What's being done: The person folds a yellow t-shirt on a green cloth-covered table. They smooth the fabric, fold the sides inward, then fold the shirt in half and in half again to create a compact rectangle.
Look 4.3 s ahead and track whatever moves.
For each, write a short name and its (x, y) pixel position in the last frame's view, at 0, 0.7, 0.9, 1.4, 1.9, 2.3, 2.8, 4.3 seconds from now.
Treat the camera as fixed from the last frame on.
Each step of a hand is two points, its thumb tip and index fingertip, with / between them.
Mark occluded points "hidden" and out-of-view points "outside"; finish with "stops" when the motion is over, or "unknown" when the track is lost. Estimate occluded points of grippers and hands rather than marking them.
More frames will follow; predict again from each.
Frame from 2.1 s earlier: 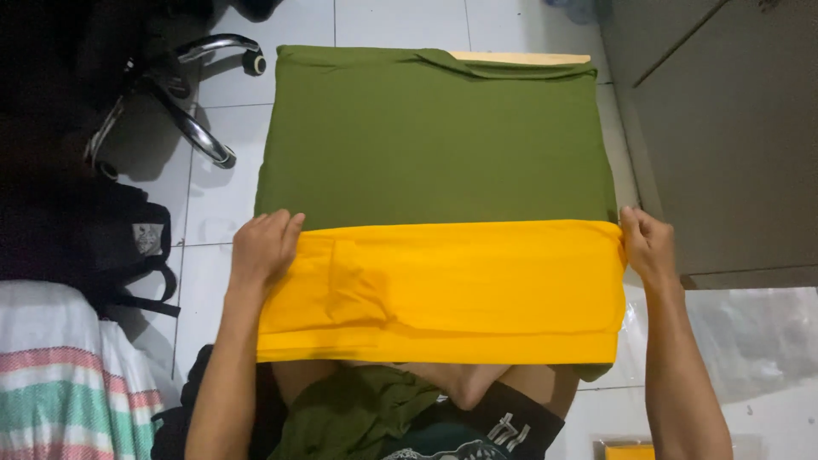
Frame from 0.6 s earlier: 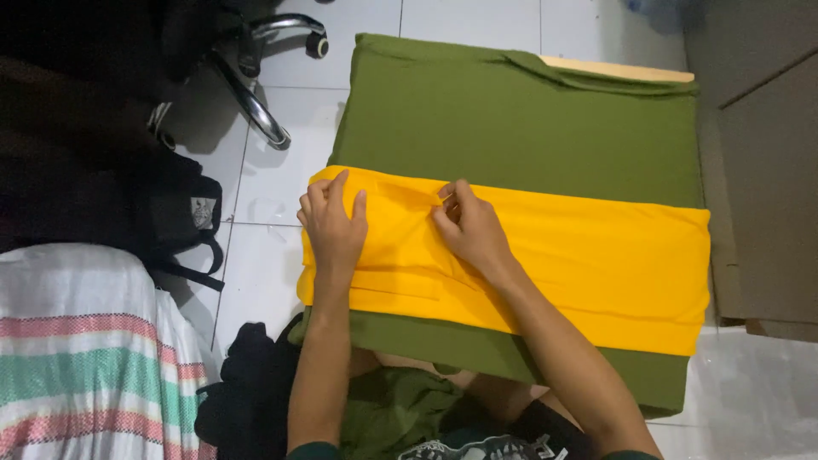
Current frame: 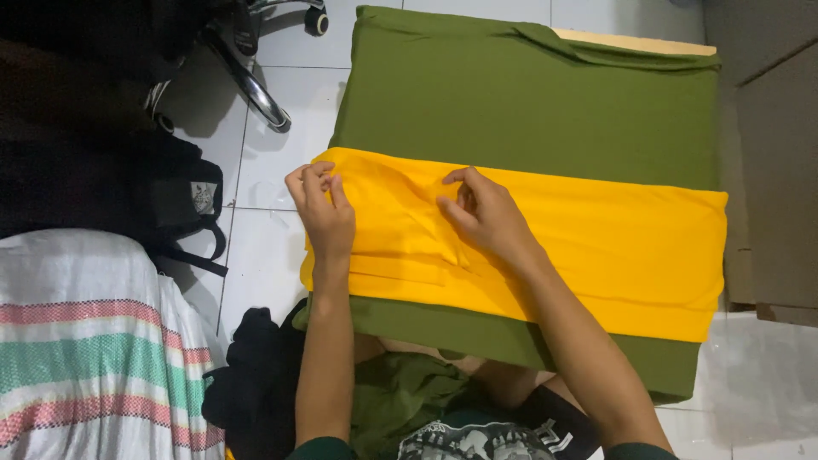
left hand: (334, 175)/(334, 168) (332, 247)/(316, 252) (322, 249)/(313, 249) (301, 238)/(306, 243) (302, 242)/(311, 254) (304, 236)/(313, 248) (314, 241)/(304, 252) (455, 262)/(449, 263)
right hand: (446, 205)/(448, 188) (442, 198)/(456, 205) (448, 196)/(452, 201) (456, 259)/(450, 216) (455, 263)/(452, 244) (448, 271)/(441, 259) (443, 266)/(438, 244) (454, 204)/(452, 190)

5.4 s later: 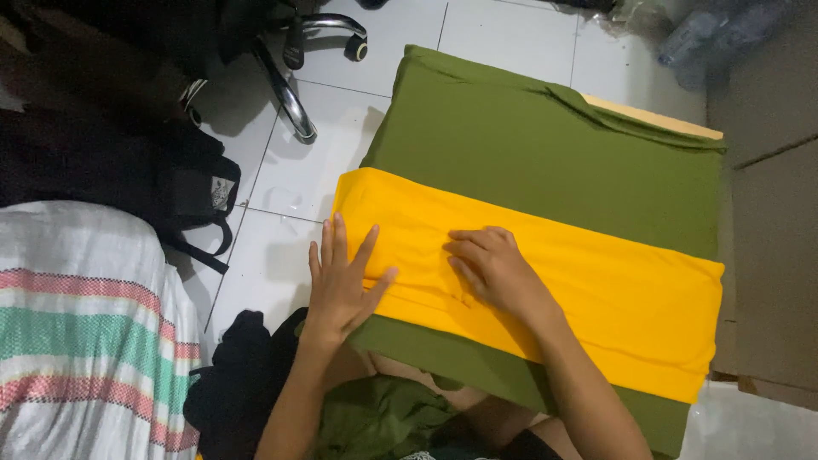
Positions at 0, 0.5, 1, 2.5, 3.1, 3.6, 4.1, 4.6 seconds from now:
yellow t-shirt: (521, 285) (512, 281) (514, 280) (495, 284) (490, 277) (502, 278) (509, 282) (514, 278)
left hand: (394, 269)/(376, 227) (419, 265)/(419, 240) (474, 310)/(473, 300) (327, 183)/(322, 182) (309, 165)/(309, 159) (314, 160)/(314, 150) (317, 155)/(318, 147) (320, 164)/(318, 152)
right hand: (453, 260)/(448, 252) (480, 230)/(484, 227) (468, 236)/(472, 234) (428, 305)/(433, 305) (369, 298)/(371, 271) (352, 274)/(350, 260) (361, 275)/(354, 272) (398, 254)/(390, 241)

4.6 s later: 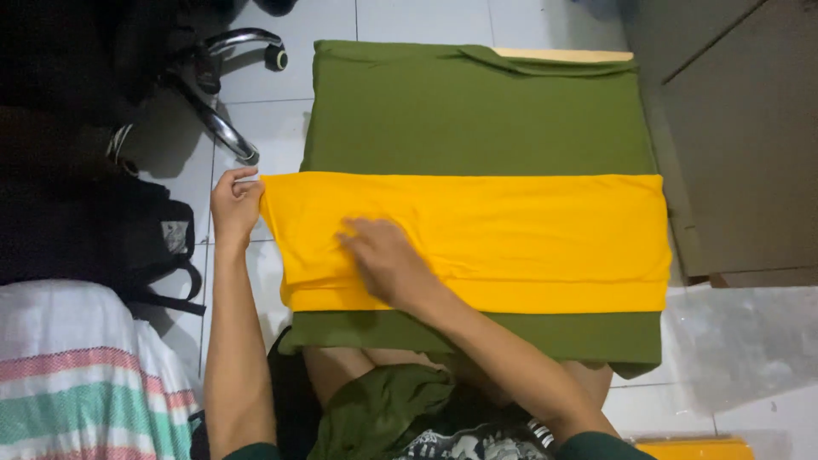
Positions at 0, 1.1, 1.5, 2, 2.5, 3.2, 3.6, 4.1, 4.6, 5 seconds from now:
left hand: (260, 183)/(255, 172) (420, 191)/(411, 191) (433, 188)/(420, 182) (453, 206)/(428, 195) (445, 210)/(435, 192) (492, 295)/(487, 260) (487, 274)/(484, 275) (489, 279)/(481, 281) (591, 288)/(597, 236) (623, 336)/(637, 291)
right hand: (352, 249)/(342, 239) (672, 181)/(670, 185) (689, 177)/(691, 208) (566, 238)/(597, 200) (607, 255)/(631, 221) (603, 253)/(613, 222) (594, 285)/(589, 233) (716, 276)/(714, 273) (686, 202)/(655, 207) (726, 201)/(718, 215)

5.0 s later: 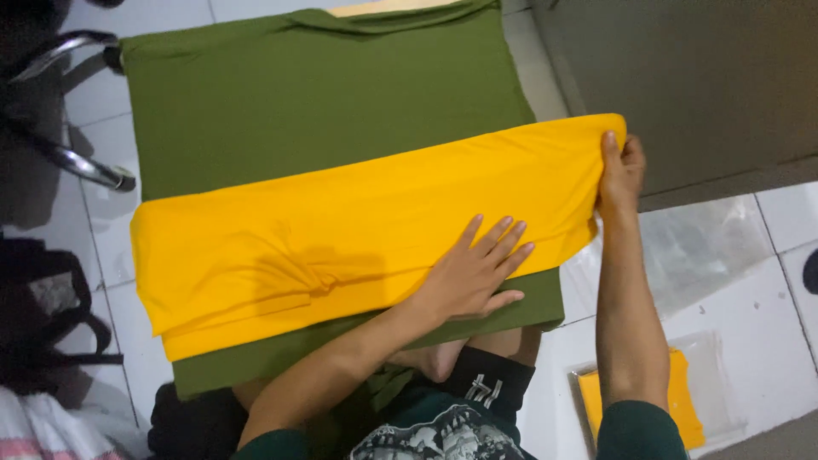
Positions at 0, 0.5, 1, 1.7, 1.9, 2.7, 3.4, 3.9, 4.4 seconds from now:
yellow t-shirt: (377, 236) (362, 238) (361, 238) (379, 232) (387, 231) (390, 234) (294, 255) (296, 252) (299, 258)
left hand: (523, 298)/(532, 247) (525, 299)/(539, 256) (585, 243)/(571, 214) (622, 133)/(607, 120) (622, 130)/(606, 108) (391, 228)/(368, 170) (308, 192)/(293, 167) (305, 202)/(298, 172) (332, 230)/(328, 202)
right hand: (611, 130)/(608, 145) (567, 135)/(580, 141) (571, 155)/(546, 158) (610, 153)/(589, 153) (622, 163)/(612, 172) (621, 159)/(608, 134) (286, 260)/(314, 210) (312, 283)/(307, 245) (373, 250)/(370, 221)

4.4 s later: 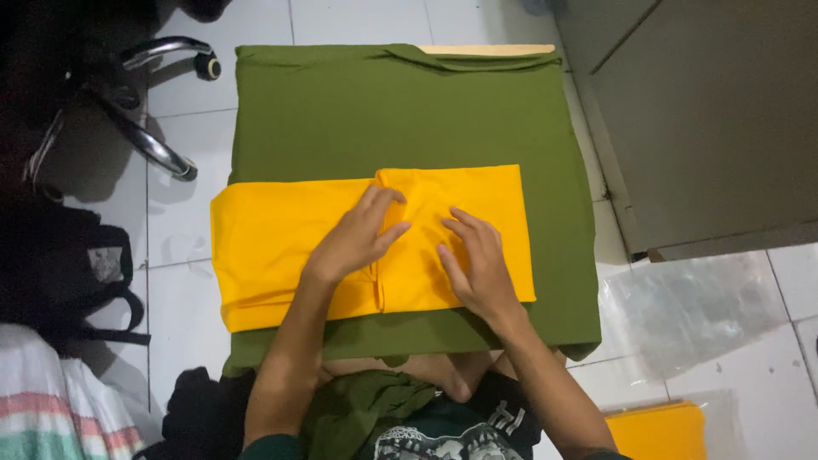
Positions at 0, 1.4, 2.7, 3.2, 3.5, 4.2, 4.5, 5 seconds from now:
left hand: (405, 226)/(403, 202) (409, 292)/(417, 254) (401, 188)/(390, 178) (388, 184)/(377, 188) (384, 176)/(374, 194) (395, 192)/(383, 190) (397, 213)/(381, 162) (392, 221)/(389, 192)
right hand: (442, 247)/(443, 221) (460, 256)/(469, 216) (499, 185)/(503, 170) (499, 176)/(505, 171) (500, 172)/(506, 181) (498, 183)/(507, 177) (497, 184)/(508, 179) (498, 174)/(510, 179)

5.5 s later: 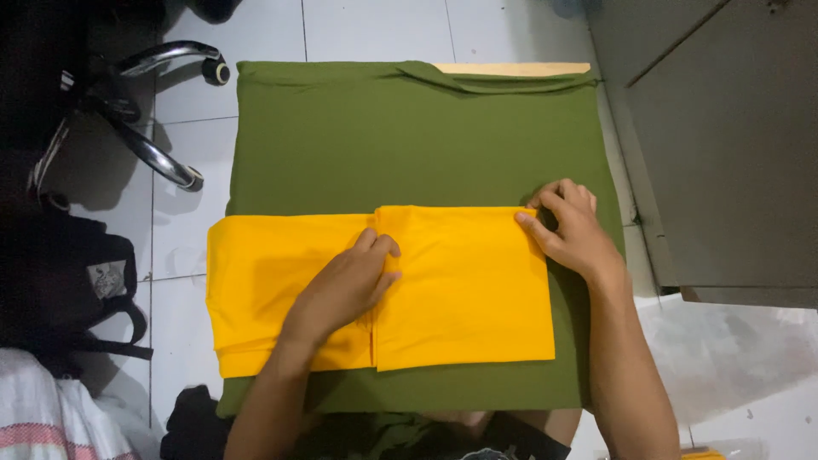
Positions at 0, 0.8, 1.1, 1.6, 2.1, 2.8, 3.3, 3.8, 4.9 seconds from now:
yellow t-shirt: (381, 289) (385, 291) (387, 292) (388, 291) (385, 293) (376, 293) (408, 303) (411, 302) (319, 307)
left hand: (387, 276)/(392, 259) (398, 281)/(394, 247) (398, 287)/(386, 252) (382, 281)/(370, 248) (419, 262)/(401, 222) (412, 254)/(389, 214) (433, 297)/(411, 249) (417, 290)/(413, 287) (266, 241)/(268, 226)
right hand: (518, 217)/(530, 217) (520, 220)/(528, 218) (520, 221)/(528, 218) (518, 220)/(529, 217) (509, 224)/(519, 204) (509, 281)/(544, 275) (594, 297)/(615, 295) (582, 309)/(594, 291) (212, 352)/(215, 297)

